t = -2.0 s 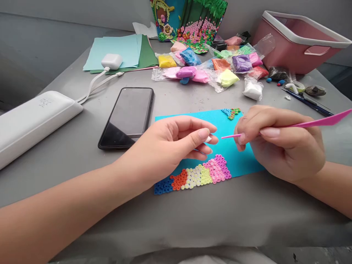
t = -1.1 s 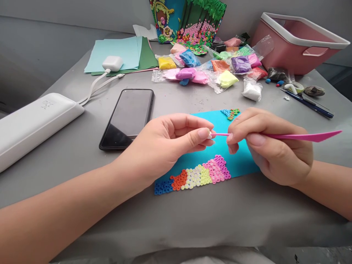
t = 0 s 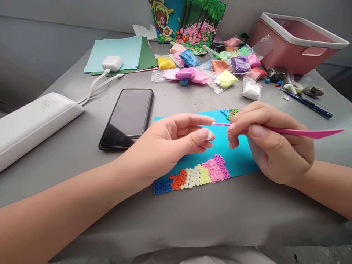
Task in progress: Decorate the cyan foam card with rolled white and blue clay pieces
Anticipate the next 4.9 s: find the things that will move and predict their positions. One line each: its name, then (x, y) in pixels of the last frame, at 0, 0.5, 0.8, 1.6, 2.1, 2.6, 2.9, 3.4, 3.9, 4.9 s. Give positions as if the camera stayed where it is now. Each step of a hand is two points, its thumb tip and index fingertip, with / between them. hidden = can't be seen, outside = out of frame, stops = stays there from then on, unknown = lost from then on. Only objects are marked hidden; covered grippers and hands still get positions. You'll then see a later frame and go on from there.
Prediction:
pink plastic sculpting tool: (278, 131) (271, 139) (278, 138) (268, 143) (257, 147) (250, 148) (251, 147) (259, 145) (280, 134) (269, 131)
small white clay lump: (209, 136) hidden hidden hidden hidden hidden hidden hidden (203, 126) (209, 135)
left hand: (220, 134)/(216, 124) (224, 140)/(216, 143) (220, 131)/(204, 148) (221, 131)/(214, 145) (200, 120)/(207, 126) (188, 138)/(204, 122) (195, 133)/(203, 122) (213, 116)/(208, 129) (213, 127)/(207, 121) (218, 132)/(218, 136)
right hand: (249, 128)/(231, 138) (242, 140)/(222, 152) (248, 137)/(229, 151) (241, 143)/(221, 155) (231, 151)/(230, 171) (228, 152)/(226, 172) (228, 150)/(225, 171) (231, 151)/(229, 171) (251, 132)/(235, 146) (240, 129)/(228, 143)

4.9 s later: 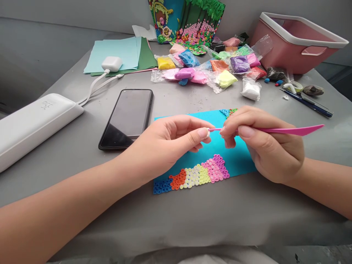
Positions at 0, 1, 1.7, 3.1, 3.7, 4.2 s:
pink plastic sculpting tool: (267, 131) (266, 137) (269, 136) (262, 172) (263, 170) (263, 169)
small white clay lump: (208, 134) hidden hidden (187, 128) stops
left hand: (217, 132)/(217, 135) (220, 142)/(213, 141) (213, 126)/(216, 141) (205, 130)/(202, 121) stops
right hand: (239, 128)/(227, 143) (238, 135)/(222, 150) (242, 137)/(224, 150) (235, 167)/(230, 187) (235, 165)/(226, 184) (233, 164)/(225, 183)

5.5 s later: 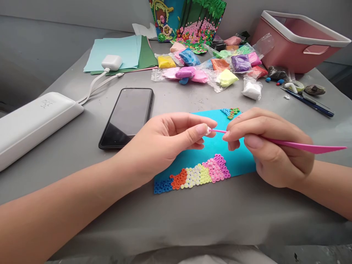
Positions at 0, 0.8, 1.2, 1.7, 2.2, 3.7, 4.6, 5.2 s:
pink plastic sculpting tool: (278, 142) (283, 136) (279, 142) (277, 143) (281, 143) (258, 114) (251, 117) (248, 120)
small white clay lump: (208, 131) (209, 131) (186, 145) hidden hidden hidden hidden hidden
left hand: (216, 126)/(218, 127) (214, 127)/(221, 122) (211, 120)/(216, 129) (215, 115)/(208, 135) (213, 117)/(216, 134) (184, 135)/(196, 115) (190, 126)/(196, 115) (191, 126)/(197, 115)
right hand: (246, 135)/(225, 148) (251, 130)/(231, 135) (248, 137)/(226, 149) (247, 138)/(226, 150) (250, 138)/(225, 150) (237, 125)/(238, 139) (234, 128)/(234, 142) (232, 129)/(235, 144)

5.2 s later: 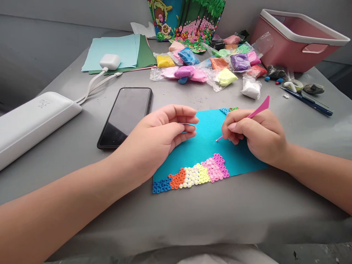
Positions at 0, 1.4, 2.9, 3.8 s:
pink plastic sculpting tool: (246, 119) (249, 152) (269, 132) (271, 131)
small white clay lump: hidden (176, 125) (204, 131) (205, 135)
left hand: (189, 125)/(196, 115) (189, 102)/(193, 116) (211, 125)/(207, 123) (215, 128)/(211, 125)
right hand: (230, 128)/(234, 144) (227, 155)/(228, 177) (239, 128)/(223, 142) (243, 127)/(224, 141)

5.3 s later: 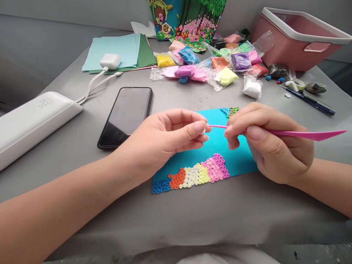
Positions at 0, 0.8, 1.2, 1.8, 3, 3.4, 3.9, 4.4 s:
pink plastic sculpting tool: (277, 133) (279, 134) (280, 137) (278, 133) (275, 138) (276, 137) (268, 138) (272, 136)
small white clay lump: (204, 131) (207, 127) (210, 129) (200, 122) hidden hidden hidden hidden
left hand: (213, 130)/(207, 127) (210, 133)/(211, 124) (214, 133)/(214, 126) (202, 115)/(211, 118) (212, 132)/(208, 131) (210, 120)/(213, 133) (214, 126)/(219, 137) (208, 120)/(215, 133)
right hand: (246, 130)/(229, 143) (247, 131)/(227, 143) (247, 132)/(225, 147) (249, 128)/(228, 134) (244, 136)/(225, 147) (244, 135)/(225, 148) (240, 136)/(218, 148) (243, 134)/(226, 148)

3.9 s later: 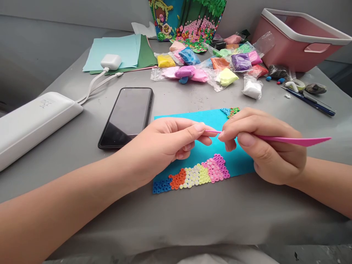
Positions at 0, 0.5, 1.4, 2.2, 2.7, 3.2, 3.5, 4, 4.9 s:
pink plastic sculpting tool: (268, 139) (273, 137) (242, 141) (244, 141) (267, 135) (285, 134) (283, 136) (281, 137) (285, 134)
small white clay lump: hidden hidden (189, 129) (190, 127) (198, 127) (207, 126) (208, 127) (208, 132) (193, 130)
left hand: (214, 127)/(220, 138) (209, 121)/(215, 134) (197, 134)/(200, 123) (200, 128)/(202, 123) (209, 106)/(202, 126) (214, 119)/(214, 126) (215, 121)/(214, 128) (215, 124)/(217, 130) (197, 116)/(214, 122)
right hand: (240, 137)/(219, 148) (244, 135)/(226, 149) (224, 153)/(230, 173) (225, 154)/(231, 174) (236, 139)/(236, 160) (250, 130)/(237, 141) (251, 132)/(235, 145) (248, 132)/(232, 146) (251, 126)/(236, 138)

